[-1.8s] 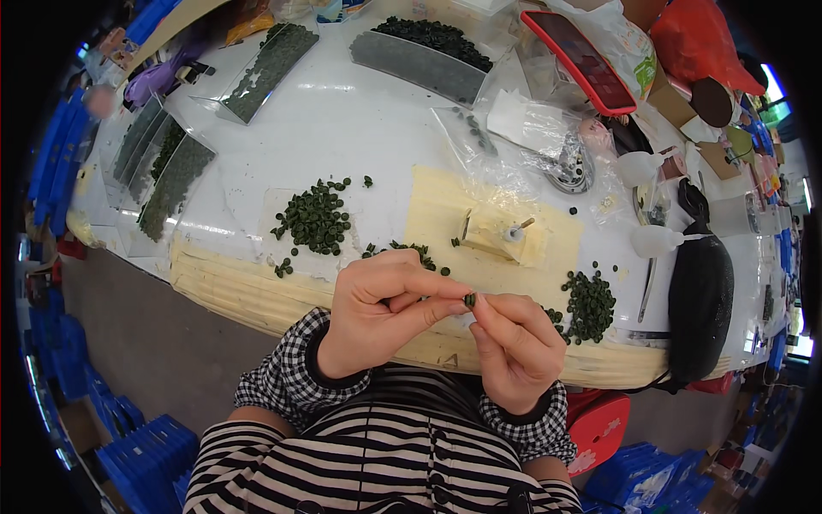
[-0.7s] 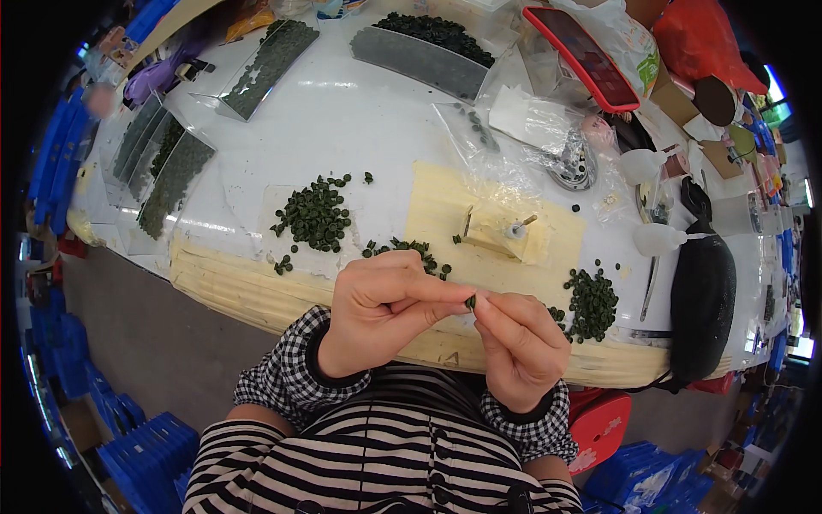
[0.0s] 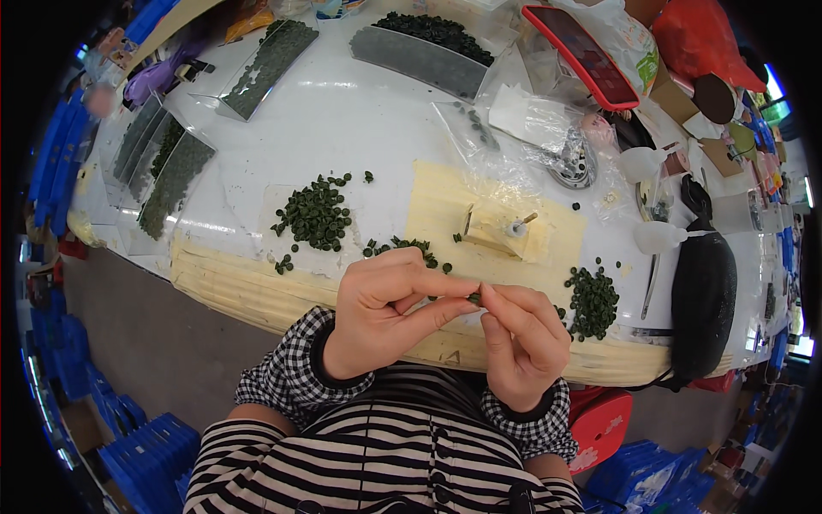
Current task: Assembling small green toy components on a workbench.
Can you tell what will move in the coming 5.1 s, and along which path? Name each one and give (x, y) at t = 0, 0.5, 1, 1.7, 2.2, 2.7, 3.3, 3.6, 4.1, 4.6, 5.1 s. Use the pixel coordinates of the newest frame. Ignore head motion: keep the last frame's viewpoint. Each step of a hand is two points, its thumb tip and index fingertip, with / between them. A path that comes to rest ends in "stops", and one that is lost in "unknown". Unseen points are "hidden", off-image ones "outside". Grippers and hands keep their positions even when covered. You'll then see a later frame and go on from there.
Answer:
small dark green toy assembly: (475, 298) (475, 298) (474, 297) (451, 292) (451, 288) hidden hidden hidden hidden hidden hidden
small green toy component: hidden hidden hidden hidden hidden hidden (459, 299) (470, 305) (477, 309) (476, 312) (468, 284)
right hand: (480, 311)/(484, 284) (480, 311)/(482, 284) (480, 311)/(483, 284) (511, 311)/(520, 285) (467, 318)/(472, 307) (487, 313)/(492, 295) (472, 320)/(476, 308) (483, 311)/(488, 302) (483, 314)/(494, 306) (483, 314)/(494, 310) (531, 278)/(544, 261)

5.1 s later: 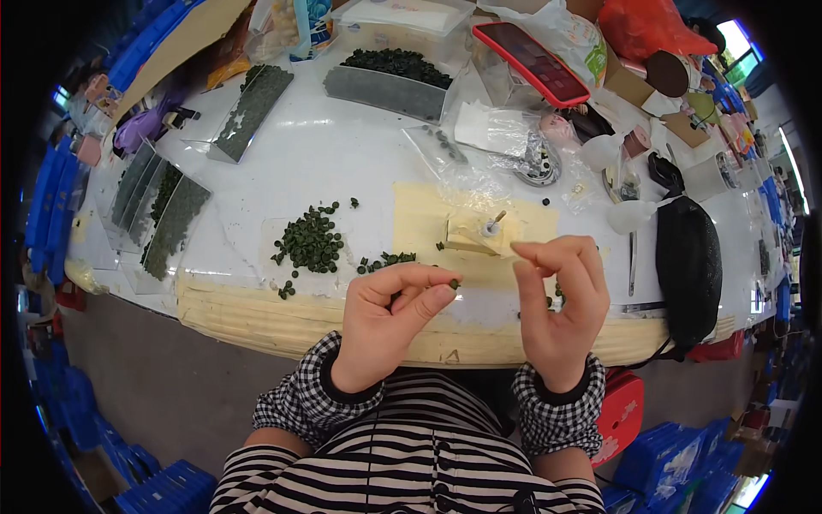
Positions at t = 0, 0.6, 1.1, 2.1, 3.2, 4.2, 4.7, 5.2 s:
small green toy component: (455, 284) (446, 271) (456, 280) (446, 279) (451, 288) (464, 293) stops
thin glue applicator stick: (498, 218) (529, 242) (478, 270) (499, 218) stops
small dark green disc: hidden hidden hidden hidden (490, 283) (470, 291) stops
left hand: (446, 295)/(452, 278) (435, 279)/(447, 268) (447, 289)/(456, 271) (441, 288)/(450, 270) (445, 299)/(450, 274) (453, 304)/(456, 280) stops
right hand: (511, 270)/(519, 251) (545, 240)/(558, 239) (505, 251)/(502, 248) (539, 270)/(547, 262) (484, 297)/(489, 278) (471, 304)/(477, 289) (472, 309)/(476, 288) (472, 320)/(472, 290)

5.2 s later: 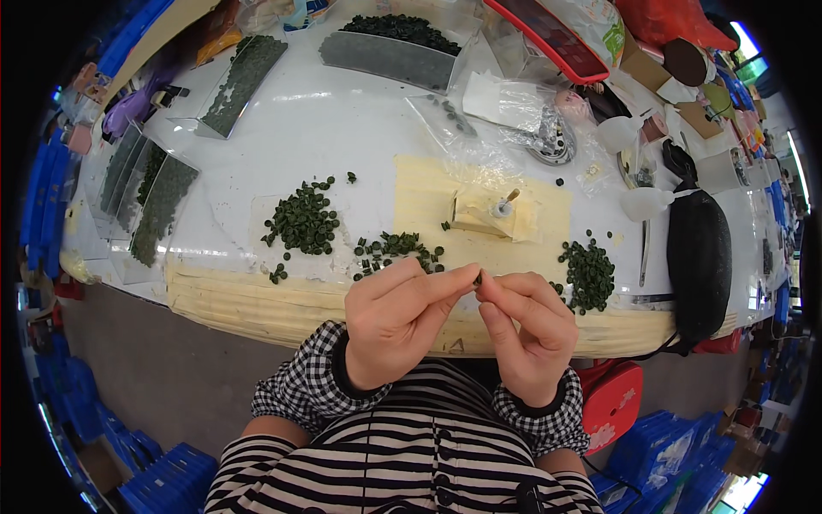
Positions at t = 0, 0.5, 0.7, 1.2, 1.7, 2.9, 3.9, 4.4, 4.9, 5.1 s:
left hand: (460, 284)/(473, 264) (461, 293)/(471, 268) (463, 292)/(473, 270) (458, 293)/(477, 270) (462, 292)/(471, 273) (462, 298)/(473, 278) stops

